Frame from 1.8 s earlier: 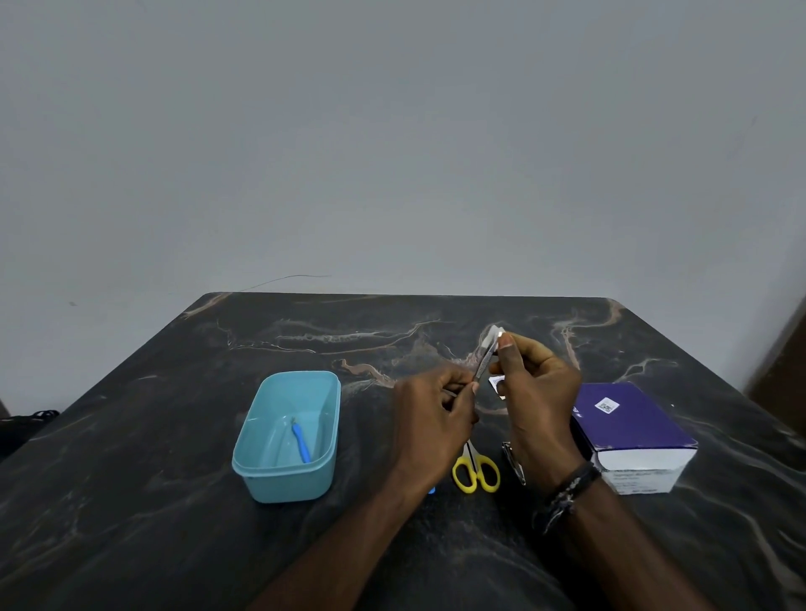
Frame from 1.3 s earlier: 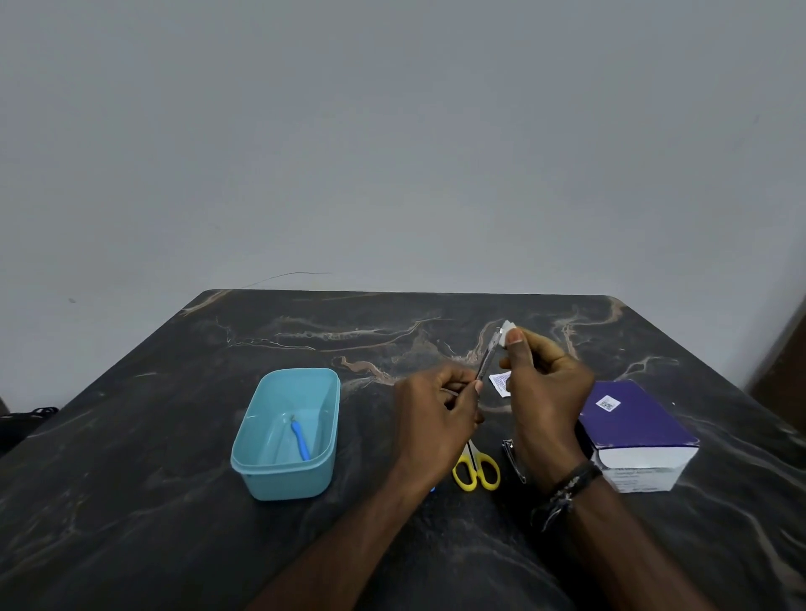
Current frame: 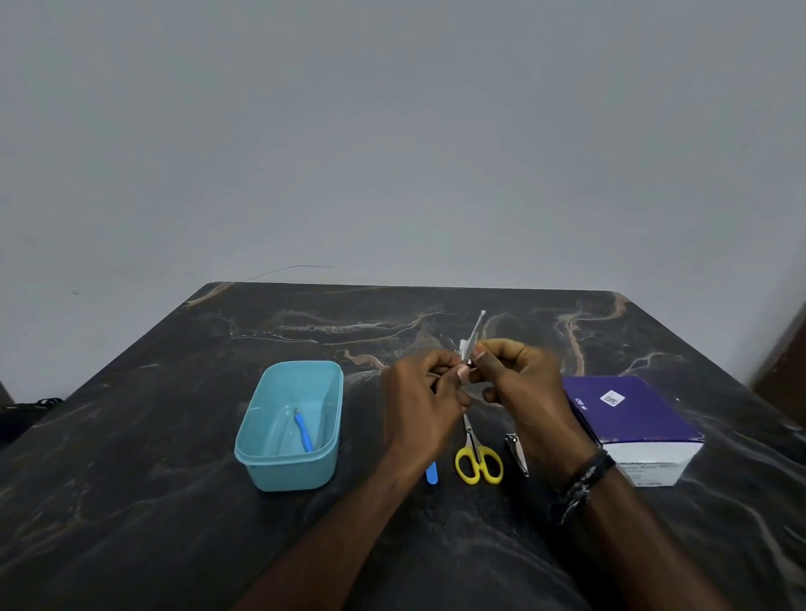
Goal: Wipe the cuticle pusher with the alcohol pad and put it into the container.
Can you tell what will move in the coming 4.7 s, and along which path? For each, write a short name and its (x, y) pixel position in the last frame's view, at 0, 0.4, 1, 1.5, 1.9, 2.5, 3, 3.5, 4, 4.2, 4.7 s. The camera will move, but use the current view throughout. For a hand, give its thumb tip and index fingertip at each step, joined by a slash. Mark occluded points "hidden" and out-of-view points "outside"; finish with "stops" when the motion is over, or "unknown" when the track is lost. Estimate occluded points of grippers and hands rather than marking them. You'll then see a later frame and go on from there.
silver metal tweezers: (472, 341) (487, 354) (479, 352) (486, 361) (486, 360) (489, 363) (487, 359) (462, 335) (471, 340) (478, 342) (478, 336)
white alcohol pad: (467, 349) (487, 342) (477, 351) (488, 343) (489, 343) (494, 343) (490, 344) (484, 337) (496, 333) stops
left hand: (460, 367)/(466, 363) (466, 377)/(475, 378) (460, 375)/(469, 375) (468, 381)/(475, 383) (468, 381)/(474, 381) (472, 383)/(479, 385) (472, 375)/(481, 372) (443, 336)/(442, 327) (463, 345)/(458, 351) (470, 352)/(463, 366) (462, 347)/(465, 377)
right hand: (473, 346)/(466, 351) (493, 339)/(487, 340) (479, 348)/(471, 357) (491, 340)/(485, 343) (492, 340)/(488, 345) (496, 336)/(490, 343) (495, 340)/(488, 345) (487, 337)/(478, 335) (499, 329)/(491, 335) (503, 327)/(496, 332) (507, 328)/(498, 329)

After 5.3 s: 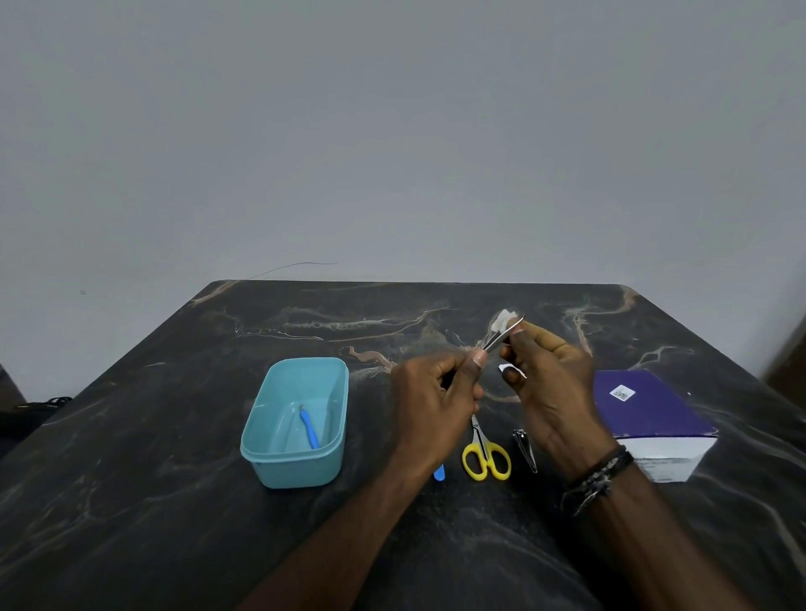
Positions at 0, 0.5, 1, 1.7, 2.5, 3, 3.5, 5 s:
silver metal tweezers: (494, 340) (489, 337) (493, 345) (503, 356) (500, 349) (433, 328) (405, 326) (476, 363)
white alcohol pad: (505, 321) (485, 342) (491, 339) (504, 333) (510, 329) (450, 363) (465, 356) (481, 343)
left hand: (478, 351)/(484, 380) (479, 356)/(481, 388) (484, 361)/(485, 395) (494, 371)/(493, 405) (486, 358)/(488, 386) (417, 314)/(425, 321) (391, 308)/(403, 316) (482, 370)/(463, 320)
right hand: (507, 325)/(501, 325) (487, 345)/(478, 348) (494, 343)/(483, 346) (505, 338)/(497, 340) (509, 332)/(503, 337) (455, 355)/(449, 368) (472, 348)/(465, 353) (480, 337)/(474, 345)

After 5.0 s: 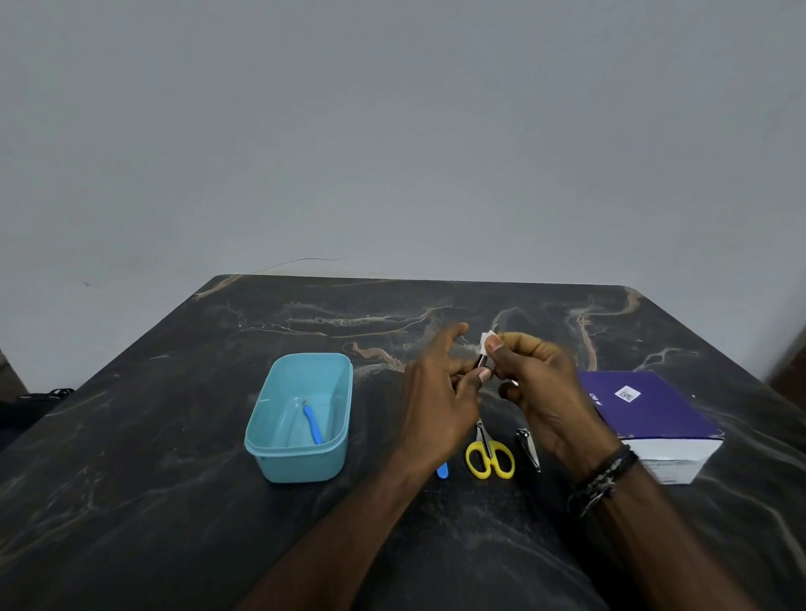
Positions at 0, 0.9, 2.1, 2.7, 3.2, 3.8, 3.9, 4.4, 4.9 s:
silver metal tweezers: (481, 362) (470, 358) (432, 337) (426, 328) (438, 329) (431, 330) (431, 330) (433, 331) (437, 341)
white alcohol pad: (487, 341) (480, 346) (441, 384) (453, 359) (443, 364) (462, 356) (462, 355) (463, 352) (461, 376)
left hand: (488, 369)/(470, 318) (467, 365)/(469, 320) (432, 315)/(422, 311) (416, 313)/(404, 320) (441, 325)/(420, 325) (422, 314)/(413, 307) (422, 313)/(413, 306) (423, 316)/(414, 308) (433, 321)/(425, 316)
right hand: (486, 336)/(480, 344) (478, 338)/(468, 358) (447, 380)/(444, 386) (460, 361)/(453, 372) (449, 366)/(444, 377) (471, 354)/(463, 361) (472, 352)/(464, 361) (473, 353)/(463, 361) (464, 364)/(456, 376)

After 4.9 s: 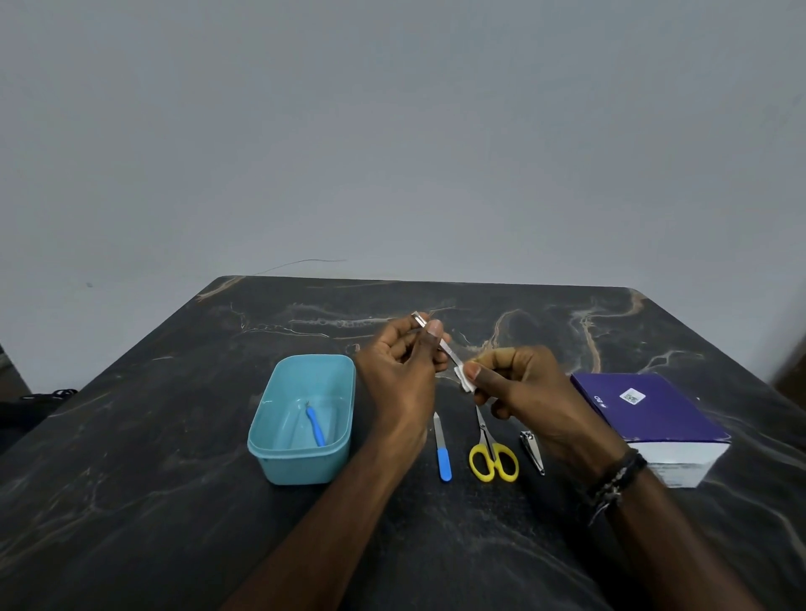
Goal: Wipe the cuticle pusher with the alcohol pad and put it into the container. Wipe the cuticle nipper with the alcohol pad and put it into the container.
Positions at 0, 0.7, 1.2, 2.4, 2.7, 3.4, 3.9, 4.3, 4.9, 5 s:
silver metal tweezers: (441, 343) (447, 344) (444, 346) (451, 341) (398, 284) (331, 377) (292, 429) stops
white alcohol pad: (465, 378) (461, 375) (458, 381) (517, 329) (515, 329) (503, 335) (498, 335) (489, 338) (501, 334) (499, 335)
blue-handled nail file: (442, 447) (442, 447) (442, 447) (442, 447) (442, 447) (442, 447) (442, 447) (451, 394) (462, 323) (473, 325)
left hand: (437, 322)/(429, 317) (448, 330)/(441, 320) (444, 328)/(440, 319) (455, 333)/(450, 323) (396, 267)/(393, 260) (322, 402)/(316, 368) (428, 398)/(416, 393) (449, 446)/(436, 425) (455, 339)/(454, 327) (464, 344)/(467, 335)
right hand: (467, 366)/(460, 377) (465, 362)/(457, 373) (460, 368)/(453, 378) (527, 321)/(515, 323) (525, 323)/(513, 322) (511, 327)/(502, 328) (505, 326)/(497, 326) (495, 335)/(491, 327) (506, 329)/(508, 320) (505, 331)/(505, 320)

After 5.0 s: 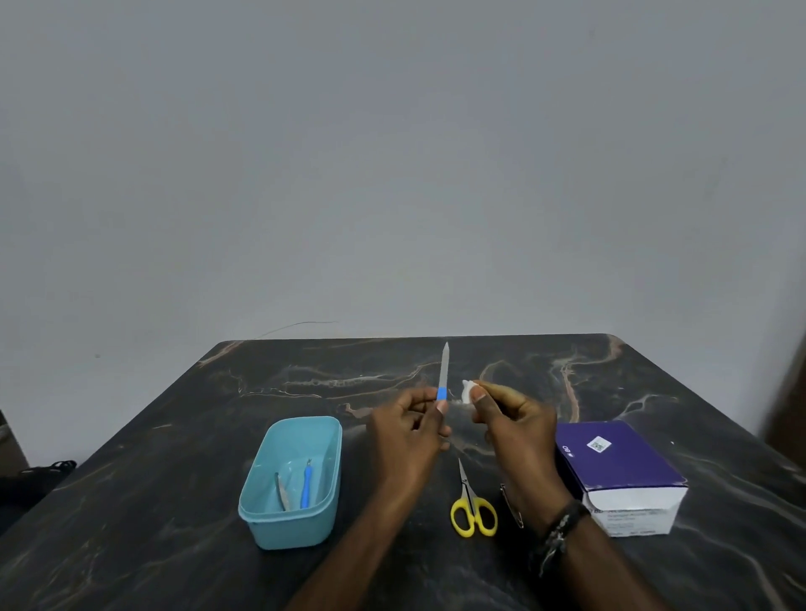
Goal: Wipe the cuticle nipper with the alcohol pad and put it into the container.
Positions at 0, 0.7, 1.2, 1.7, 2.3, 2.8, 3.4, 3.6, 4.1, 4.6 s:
white alcohol pad: (469, 392) (456, 398) (472, 388) (465, 394) (460, 394) (462, 392) (457, 396) (457, 396) (458, 395) (431, 425)
blue-handled nail file: (442, 384) (448, 412) (459, 420) (458, 419) (455, 412) (456, 416) (450, 412) (450, 413) (437, 405) (409, 405)
left hand: (439, 401)/(440, 393) (448, 423)/(452, 417) (455, 433)/(457, 428) (456, 430)/(458, 426) (453, 426)/(456, 422) (454, 429)/(457, 427) (447, 423)/(450, 421) (447, 426)/(450, 424) (431, 415)/(436, 409) (405, 393)/(411, 397)
right hand: (475, 387)/(473, 378) (459, 397)/(450, 391) (471, 390)/(465, 385) (466, 395)/(459, 396) (461, 398)/(455, 401) (464, 396)/(457, 397) (457, 399)/(451, 403) (455, 398)/(450, 402) (455, 397)/(451, 399) (430, 427)/(429, 434)

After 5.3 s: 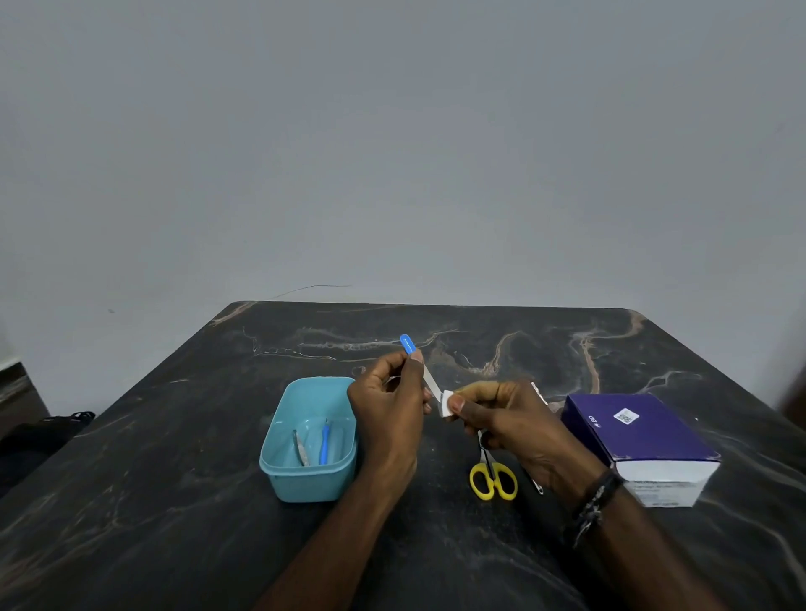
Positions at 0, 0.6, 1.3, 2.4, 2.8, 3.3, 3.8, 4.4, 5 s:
white alcohol pad: (447, 403) (444, 395) (442, 408) (470, 371) (467, 374) (469, 379) (470, 383) (473, 381) (502, 350)
blue-handled nail file: (423, 369) (422, 368) (415, 354) (469, 369) (468, 374) (469, 379) (471, 383) (473, 381) (473, 369)
left hand: (416, 354)/(425, 360) (416, 356)/(424, 365) (410, 338)/(422, 344) (472, 387)/(466, 333) (468, 389)/(454, 322) (469, 395)/(451, 320) (464, 398)/(453, 318) (466, 394)/(455, 317) (462, 373)/(469, 382)
right hand: (450, 400)/(442, 407) (445, 394)/(447, 412) (445, 403)/(444, 418) (470, 373)/(461, 377) (467, 375)/(463, 387) (464, 382)/(465, 397) (462, 388)/(466, 399) (465, 382)/(467, 392) (494, 352)/(490, 360)

